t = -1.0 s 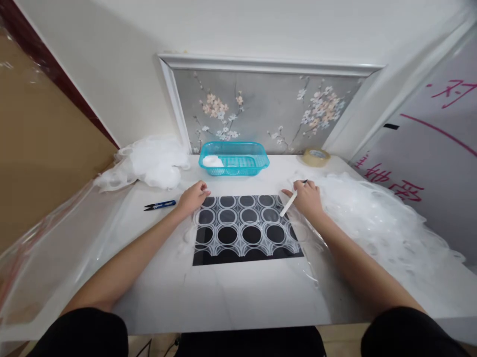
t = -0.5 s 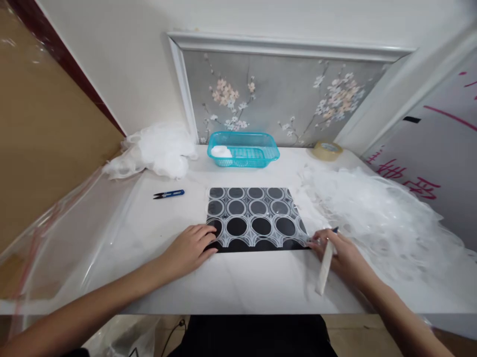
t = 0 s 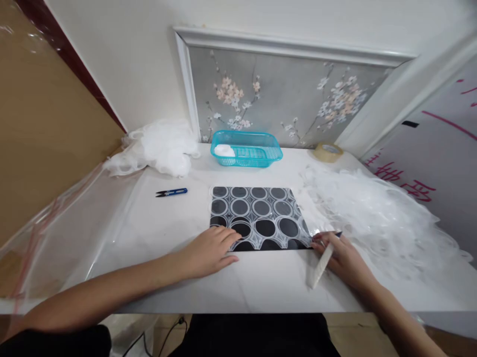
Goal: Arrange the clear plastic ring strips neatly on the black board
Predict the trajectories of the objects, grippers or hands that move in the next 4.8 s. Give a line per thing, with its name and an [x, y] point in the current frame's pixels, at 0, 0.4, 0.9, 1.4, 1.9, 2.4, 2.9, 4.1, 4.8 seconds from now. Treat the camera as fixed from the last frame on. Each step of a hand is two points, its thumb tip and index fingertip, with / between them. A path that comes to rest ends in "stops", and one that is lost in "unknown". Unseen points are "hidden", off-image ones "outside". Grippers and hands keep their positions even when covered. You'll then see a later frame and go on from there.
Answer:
white craft knife: [323, 263] [279, 227] [240, 195] [240, 198] [242, 209] [264, 199] [266, 206] [284, 208] [284, 207]
left hand: [238, 259]/[240, 242] [238, 262]/[236, 239] [235, 259]/[228, 228] [234, 257]/[229, 229] [234, 254]/[230, 229] [236, 259]/[230, 225] [256, 256]/[244, 226] [281, 255]/[264, 221] [281, 257]/[267, 224]
right hand: [317, 246]/[323, 249] [322, 227]/[317, 232] [218, 205]/[222, 208] [218, 210]/[222, 213] [220, 215]/[219, 218] [245, 194]/[245, 198] [243, 209]/[242, 214] [268, 208]/[268, 214] [268, 208]/[267, 215]

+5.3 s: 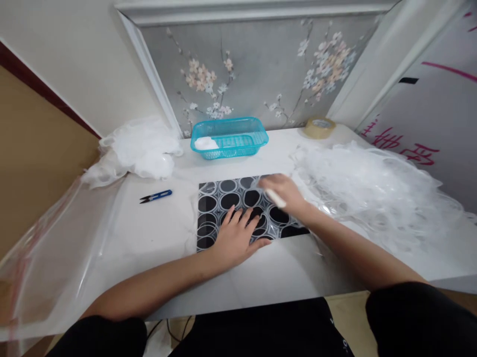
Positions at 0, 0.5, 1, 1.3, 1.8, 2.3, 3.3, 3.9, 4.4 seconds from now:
white craft knife: [280, 195] [289, 193] [288, 194] [291, 189] [315, 187] [317, 185] hidden [243, 195] [227, 199]
left hand: [269, 241]/[258, 217] [288, 237]/[271, 208] [288, 237]/[273, 206] [288, 239]/[272, 208] [309, 232]/[292, 201] [311, 233]/[291, 199] [206, 190]/[203, 186] [195, 197]/[193, 192] [211, 247]/[204, 225]

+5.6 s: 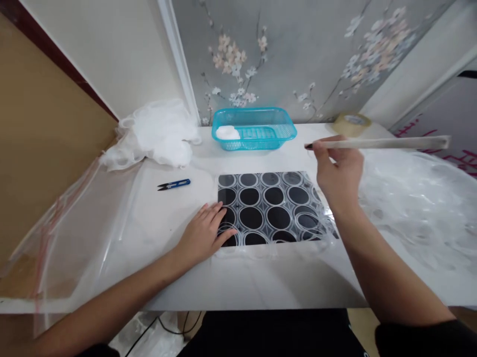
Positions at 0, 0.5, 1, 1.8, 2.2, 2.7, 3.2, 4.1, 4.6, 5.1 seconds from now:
white craft knife: [376, 144] [275, 192] [259, 201] [299, 193] [301, 200] [301, 198] [281, 218] [361, 179] [329, 186] [330, 188]
clear plastic ring sheet: [268, 211] [268, 210] [270, 210] [268, 204] [269, 204] [268, 204] [268, 204] [269, 199] [262, 199] [263, 202]
left hand: [238, 231]/[228, 210] [256, 242]/[247, 214] [256, 248]/[247, 214] [285, 239]/[269, 209] [284, 239]/[269, 210] [281, 239]/[269, 210] [280, 240]/[269, 210] [303, 219]/[295, 201] [299, 231]/[291, 207] [298, 232]/[291, 208]
right hand: [309, 149]/[299, 154] [250, 197]/[248, 203] [265, 190]/[258, 190] [277, 196]/[273, 200] [274, 200]/[270, 200] [275, 200]/[270, 200] [280, 199]/[273, 197] [341, 176]/[337, 182] [302, 190]/[297, 194] [302, 191]/[298, 195]

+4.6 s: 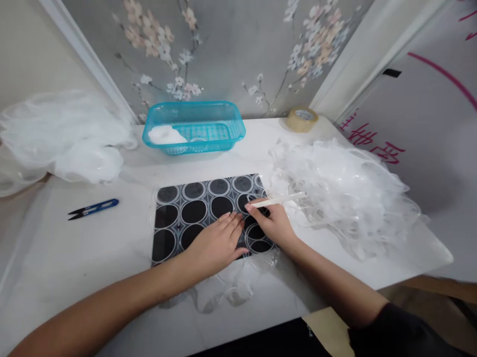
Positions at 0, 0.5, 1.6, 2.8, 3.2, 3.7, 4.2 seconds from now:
white craft knife: [274, 200] [275, 202] [364, 193] [300, 193] [292, 196] [295, 196] [304, 185]
left hand: [249, 251]/[243, 222] [249, 251]/[243, 223] [248, 247]/[243, 221] [267, 250]/[261, 216] stops
right hand: [248, 207]/[245, 210] [249, 207]/[247, 211] [325, 180]/[318, 184] [272, 201]/[267, 199] [269, 203]/[264, 202] [269, 203]/[266, 203] [284, 190]/[278, 192]

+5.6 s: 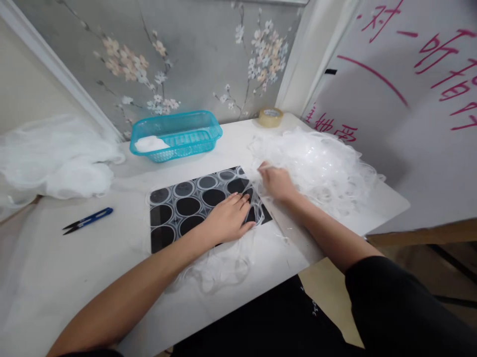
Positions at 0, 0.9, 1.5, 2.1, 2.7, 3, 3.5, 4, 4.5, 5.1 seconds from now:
white craft knife: hidden [338, 109] [265, 96] [254, 115] [239, 125] [197, 200] [169, 236] stops
clear plastic ring sheet: [204, 207] [176, 246] stops
bunch of clear plastic rings: hidden hidden [197, 195] [192, 206] [138, 154] [112, 170] [169, 195] [161, 196] [175, 198] [184, 196]
right hand: [259, 175]/[256, 179] [294, 129]/[291, 134] [214, 128]/[216, 144] [206, 144]/[209, 164] [208, 151]/[204, 160] [206, 222]/[218, 221] [160, 244]/[161, 240] unknown

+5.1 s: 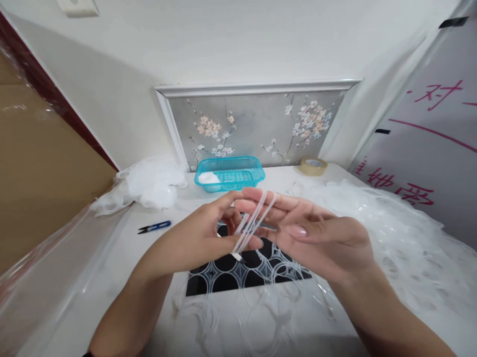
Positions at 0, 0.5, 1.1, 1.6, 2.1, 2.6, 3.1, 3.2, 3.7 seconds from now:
bunch of clear plastic rings: [253, 222] [254, 226] [253, 221] [255, 234] [255, 235] [235, 234] [239, 245] [242, 244] [249, 244]
left hand: [258, 241]/[260, 220] [258, 247]/[250, 262] [245, 209]/[243, 223] [238, 216]/[242, 221] [237, 218]/[236, 228] [235, 213]/[233, 230] [238, 223]/[237, 233] [241, 223]/[240, 234] [238, 225]/[235, 241]
right hand: [290, 229]/[254, 202] [297, 203]/[253, 196] [279, 235]/[264, 247] [275, 254]/[267, 272] [267, 249]/[252, 238] [250, 224]/[233, 217] [244, 225]/[243, 234] [248, 226]/[247, 235] [266, 227]/[269, 242]

